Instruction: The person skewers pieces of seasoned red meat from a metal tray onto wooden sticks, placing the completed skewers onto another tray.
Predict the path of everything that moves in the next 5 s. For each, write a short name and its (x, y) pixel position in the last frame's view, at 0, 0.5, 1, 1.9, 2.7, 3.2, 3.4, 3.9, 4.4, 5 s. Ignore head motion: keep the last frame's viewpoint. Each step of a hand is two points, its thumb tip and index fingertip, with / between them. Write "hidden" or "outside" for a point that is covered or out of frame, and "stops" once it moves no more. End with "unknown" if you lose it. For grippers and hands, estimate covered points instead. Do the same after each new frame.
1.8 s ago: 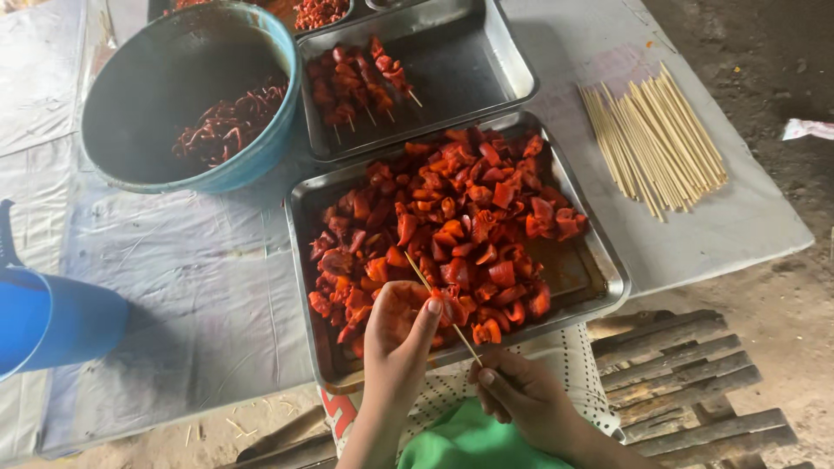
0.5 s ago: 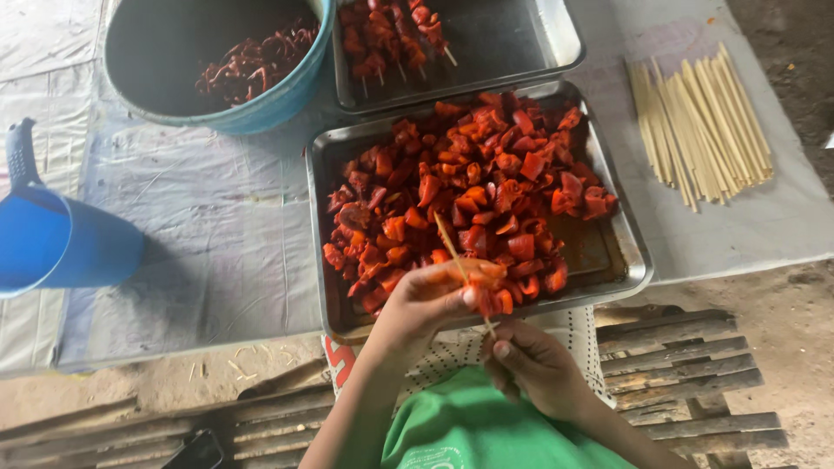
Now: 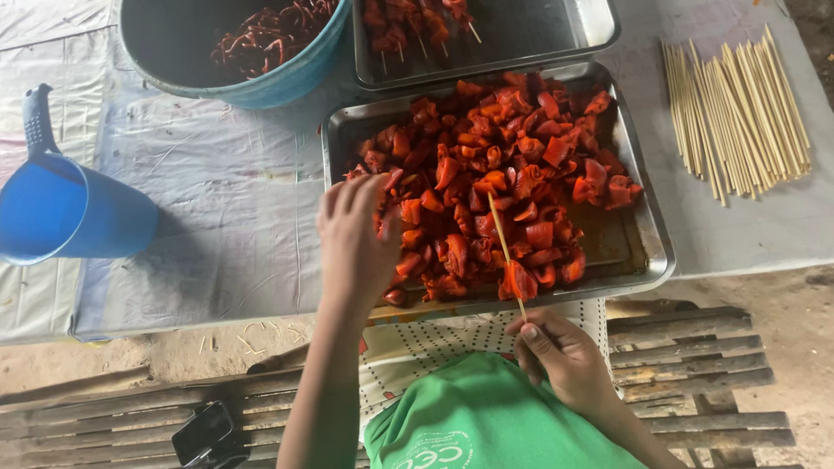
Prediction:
wooden skewer: (508, 261) (519, 254) (499, 270) (472, 278) (480, 279) (479, 250) (480, 252) (473, 255) (525, 7) outside
red meat piece: (517, 279) (528, 272) (513, 287) (490, 299) (489, 287) (490, 265) (491, 267) (485, 277) (534, 7) outside
red meat piece: hidden hidden (445, 208) (437, 212) (435, 210) (469, 222) (474, 234) (475, 246) outside outside
left hand: (396, 207)/(381, 175) (446, 228)/(440, 195) (447, 217)/(442, 212) (429, 200)/(454, 194) (449, 212)/(458, 215) (477, 225)/(494, 212) (457, 210)/(478, 202) (452, 212)/(480, 208) (414, 223)/(421, 188) (387, 238)/(380, 201)
right hand: (530, 331)/(511, 335) (537, 328)/(518, 330) (529, 336)/(510, 341) (515, 350)/(502, 358) (514, 335)/(507, 340) (505, 317)/(499, 319) (507, 323)/(497, 320) (500, 328)/(496, 326) (554, 64)/(559, 77) (504, 1)/(514, 6)

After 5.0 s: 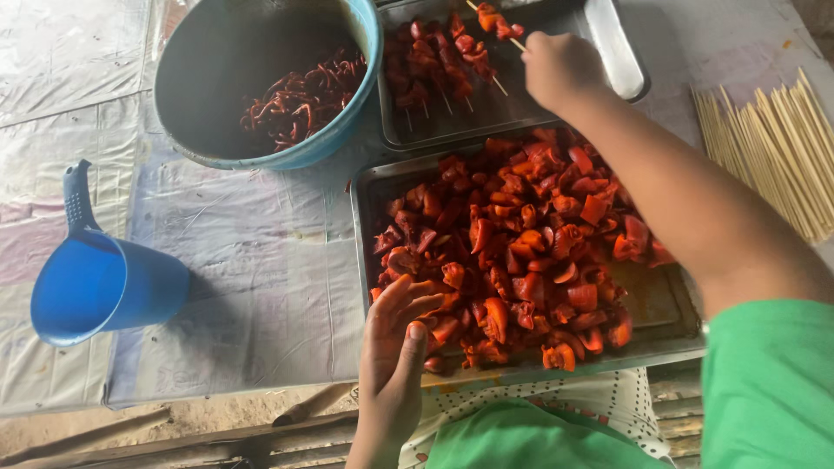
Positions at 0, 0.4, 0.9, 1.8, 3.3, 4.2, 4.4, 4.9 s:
wooden skewer: (498, 25) (644, 165) (597, 353) (497, 346) (485, 362) (498, 355) stops
red meat piece: (509, 31) (673, 187) (603, 389) (520, 375) (506, 388) (516, 378) stops
red meat piece: (489, 17) (638, 149) (597, 346) (494, 337) (478, 354) (495, 345) (496, 343) (502, 351)
red meat piece: hidden hidden hidden (452, 285) (449, 293) (485, 326) stops
left hand: (419, 325)/(409, 280) (443, 306)/(428, 264) (448, 287)/(436, 267) (442, 289)/(439, 273) (439, 287)/(453, 267) (488, 320)/(492, 275) (476, 334)/(494, 291) (486, 352)/(509, 320)
right hand: (524, 52)/(534, 57) (696, 250)/(695, 249) (605, 442)/(586, 446) (548, 429)/(538, 437) (542, 436)/(538, 448) (543, 425)/(533, 439) (546, 420)/(532, 436) (545, 416)/(528, 432)

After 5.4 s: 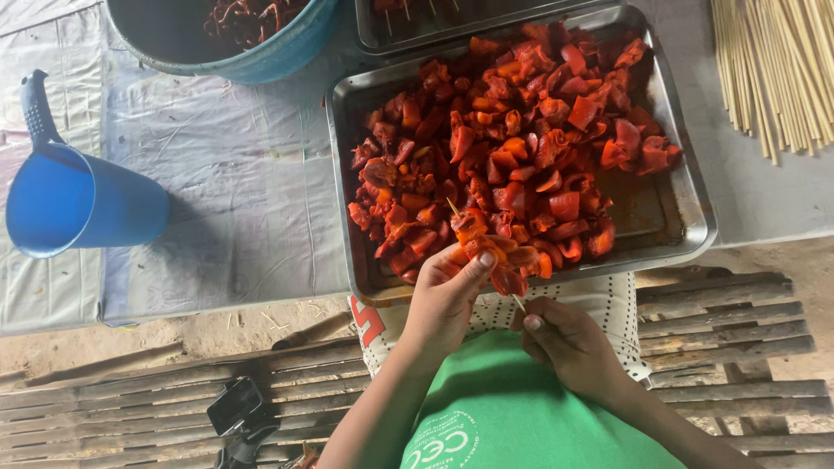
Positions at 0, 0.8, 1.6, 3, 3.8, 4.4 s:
wooden skewer: (489, 258) (484, 263) (499, 260) (594, 223) (569, 233) (540, 242)
red meat piece: (509, 281) (511, 294) (521, 290) (606, 264) (588, 271) (563, 280)
red meat piece: (489, 254) (489, 265) (504, 263) (595, 228) (571, 235) (544, 245)
red meat piece: (468, 227) (465, 230) (487, 232) (589, 194) (562, 200) (531, 216)
red meat piece: hidden hidden hidden hidden (488, 157) (445, 151)
left hand: (487, 256)/(510, 247) (475, 241)/(483, 208) (492, 234)/(511, 214) (548, 167)/(528, 152) (501, 174)/(509, 142) (451, 165)/(431, 156)
right hand: (529, 318)/(520, 333) (526, 323)/(516, 332) (536, 324)/(526, 337) (611, 304)/(590, 311) (599, 310)/(575, 318) (577, 316)/(563, 326)

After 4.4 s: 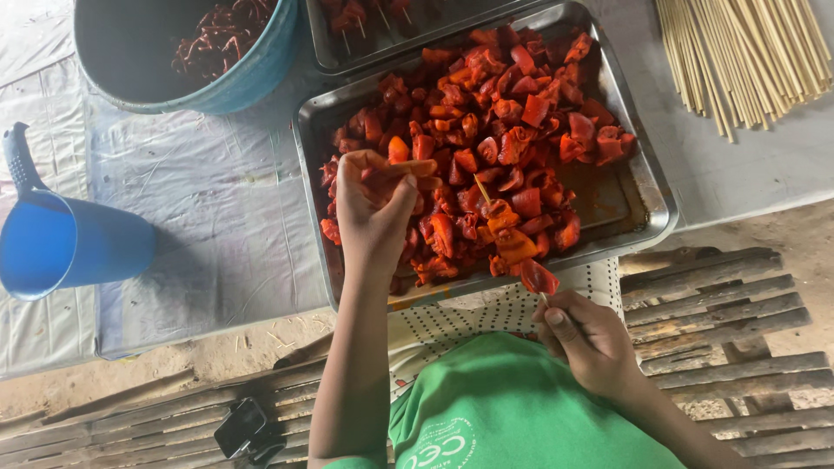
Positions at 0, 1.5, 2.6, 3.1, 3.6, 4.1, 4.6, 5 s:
wooden skewer: (512, 242) (520, 239) (474, 263) (476, 263) (476, 262) (478, 251) (479, 214) outside
red meat piece: (537, 278) (540, 274) (503, 295) (505, 293) (501, 294) (507, 286) (516, 245) outside
red meat piece: (516, 245) (522, 242) (476, 269) (478, 266) (476, 267) (484, 260) (482, 221) outside
red meat piece: (500, 218) (504, 213) (457, 238) (461, 238) (462, 238) (472, 230) (472, 192) hidden
red meat piece: hidden (410, 134) (413, 196) (420, 196) (445, 211) (451, 208) (446, 167) hidden
left hand: (409, 176)/(388, 169) (396, 114)/(404, 95) (403, 166)/(426, 165) (411, 173)/(440, 174) (432, 179)/(458, 207) (421, 206)/(462, 198) (415, 206)/(419, 181) (411, 226)/(365, 187)
right hand: (553, 312)/(541, 323) (557, 312)/(547, 323) (527, 329)/(522, 342) (526, 325)/(521, 338) (523, 326)/(518, 337) (525, 317)/(517, 330) (554, 282)/(534, 301) outside

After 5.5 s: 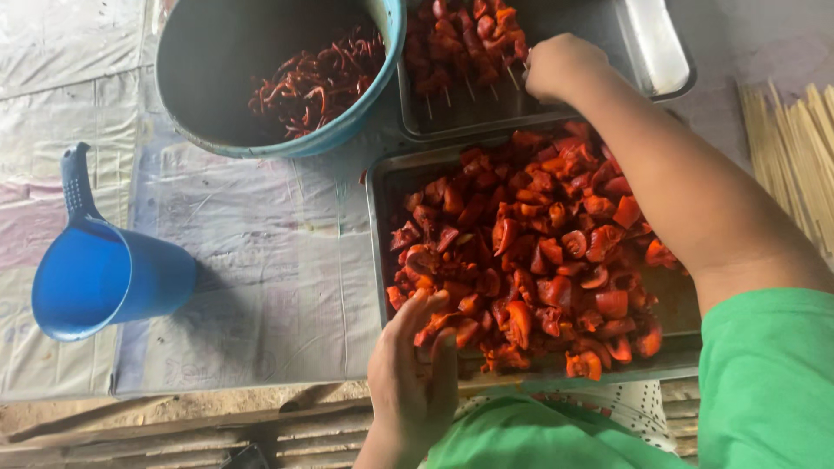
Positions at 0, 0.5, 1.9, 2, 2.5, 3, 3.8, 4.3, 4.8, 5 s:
wooden skewer: (498, 47) (514, 39) hidden hidden hidden hidden hidden hidden hidden hidden
wooden skewer: hidden hidden hidden (816, 180) (812, 191) (821, 204) (534, 374) (517, 383) (523, 380) (528, 380)
red meat piece: hidden hidden (499, 311) (496, 308) (491, 320) (484, 319) (472, 317) (476, 325) (483, 334) (490, 332)
left hand: (445, 333)/(417, 295) (456, 330)/(440, 296) (504, 322)/(494, 300) (506, 315)/(499, 289) (499, 314)/(500, 305) (480, 314)/(494, 296) (456, 304)/(473, 289) (458, 308)/(476, 294) (472, 325)/(484, 307) (483, 331)/(491, 313)
right hand: (535, 78)/(533, 74) (609, 68)/(637, 71) (809, 250)/(827, 257) (813, 251)/(828, 255) (799, 239)/(825, 256) (828, 261)/(824, 270) (586, 462)/outside outside (578, 464)/outside (581, 464)/outside

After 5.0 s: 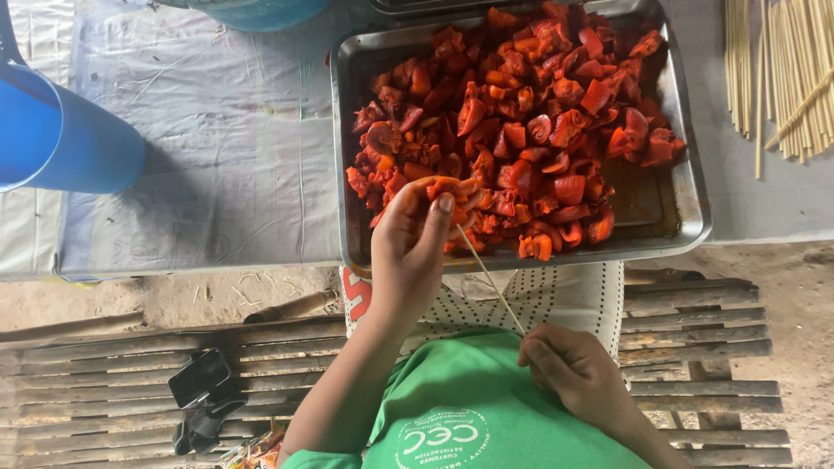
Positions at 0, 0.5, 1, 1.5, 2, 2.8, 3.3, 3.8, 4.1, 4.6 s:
wooden skewer: (490, 276) (496, 274) (495, 263) (486, 262) (482, 249) (471, 201) (561, 218) (524, 233) (489, 245) (484, 247)
red meat piece: (452, 202) (466, 201) (476, 198) (474, 208) (491, 229) (499, 236) (569, 249) (536, 260) (505, 271) (502, 274)
left hand: (445, 198)/(454, 186) (458, 199)/(474, 197) (468, 188)/(484, 177) (459, 162)/(482, 187) (473, 202)/(503, 212) (492, 208)/(523, 214) (498, 218)/(506, 188) (474, 162)/(459, 168) (435, 153)/(458, 150) (429, 151)/(458, 149)
right hand: (532, 347)/(526, 367) (532, 338)/(525, 351) (521, 324)/(514, 334) (517, 327)/(510, 338) (517, 321)/(506, 333) (514, 286)/(505, 300) (575, 305)/(557, 311) (553, 317)/(537, 326) (528, 325)/(519, 337) (526, 326)/(520, 340)

